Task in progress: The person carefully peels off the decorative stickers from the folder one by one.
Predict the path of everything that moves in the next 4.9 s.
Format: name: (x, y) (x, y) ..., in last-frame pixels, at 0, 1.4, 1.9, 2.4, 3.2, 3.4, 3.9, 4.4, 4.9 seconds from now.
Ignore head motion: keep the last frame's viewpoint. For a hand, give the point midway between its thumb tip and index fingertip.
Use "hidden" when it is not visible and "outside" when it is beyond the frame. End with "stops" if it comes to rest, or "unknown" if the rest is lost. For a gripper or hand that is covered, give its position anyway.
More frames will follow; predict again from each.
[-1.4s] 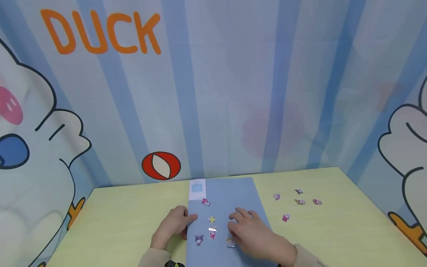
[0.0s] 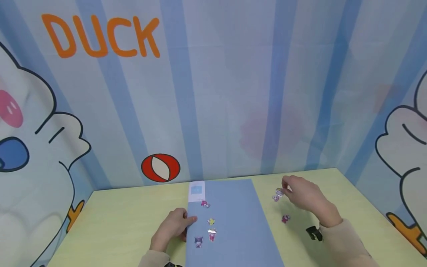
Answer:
white cartoon sticker: (280, 192) (311, 213) stops
right hand: (276, 188) (309, 198) (306, 198) (294, 197) (249, 191) (235, 191) (207, 191) (203, 196) (203, 197)

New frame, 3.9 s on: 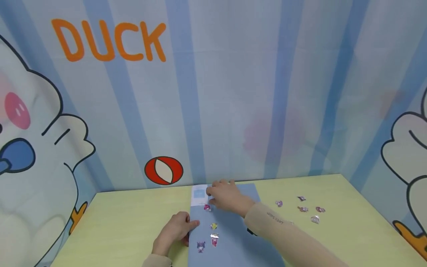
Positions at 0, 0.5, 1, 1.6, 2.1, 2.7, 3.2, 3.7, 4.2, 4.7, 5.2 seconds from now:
pink and purple cartoon sticker: (207, 208) (207, 208) (206, 207) (205, 205) (213, 199) (254, 183) (271, 189) (282, 193) stops
right hand: (210, 195) (205, 199) (205, 200) (206, 199) (212, 189) (250, 179) (267, 182) (277, 185) (281, 187) (279, 186) (251, 181)

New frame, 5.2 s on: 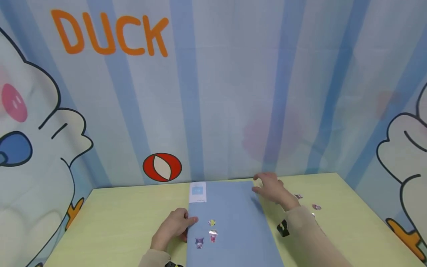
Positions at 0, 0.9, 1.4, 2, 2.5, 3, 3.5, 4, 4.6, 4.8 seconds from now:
shiny pink and white sticker: (213, 236) (213, 236) (212, 235) (213, 232) (224, 214) (243, 202) (271, 196) (281, 204) (285, 210) (285, 210)
right hand: (250, 179) (215, 220) (216, 224) (215, 218) (224, 204) (242, 195) (267, 189) (280, 195) (283, 203) (284, 203)

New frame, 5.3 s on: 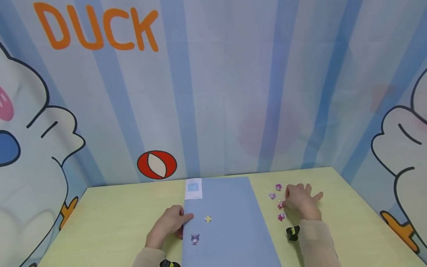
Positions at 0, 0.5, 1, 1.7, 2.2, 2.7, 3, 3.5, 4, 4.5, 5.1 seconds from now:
purple Kuromi sticker: (195, 239) (195, 239) (195, 239) (195, 239) (195, 239) (194, 239) (195, 236) (214, 215) (250, 195) (287, 194) (307, 194)
right hand: (280, 196) (264, 186) (230, 196) (203, 223) (196, 228) (198, 228) (201, 225) (217, 206) (250, 189) (285, 188) (302, 189)

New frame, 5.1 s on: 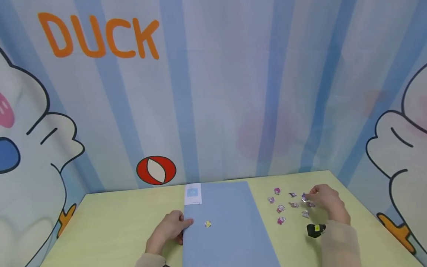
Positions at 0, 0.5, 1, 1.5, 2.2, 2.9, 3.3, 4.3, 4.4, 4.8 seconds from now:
right hand: (301, 192) (301, 191) (300, 193) (299, 188) (269, 180) (236, 187) (216, 197) (206, 218) stops

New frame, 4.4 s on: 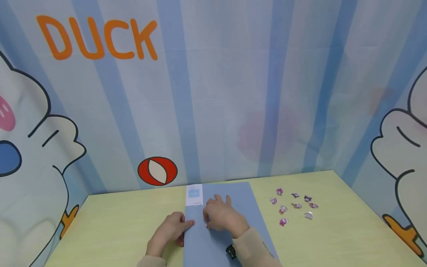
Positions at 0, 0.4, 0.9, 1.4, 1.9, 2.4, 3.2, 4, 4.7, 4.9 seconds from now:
small yellow sticker: (208, 225) (208, 225) (208, 225) (212, 220) (224, 209) (251, 204) (289, 205) (296, 212) stops
right hand: (208, 219) (209, 217) (210, 215) (214, 209) (225, 200) (250, 197) (285, 198) (294, 204) (292, 203) (294, 196)

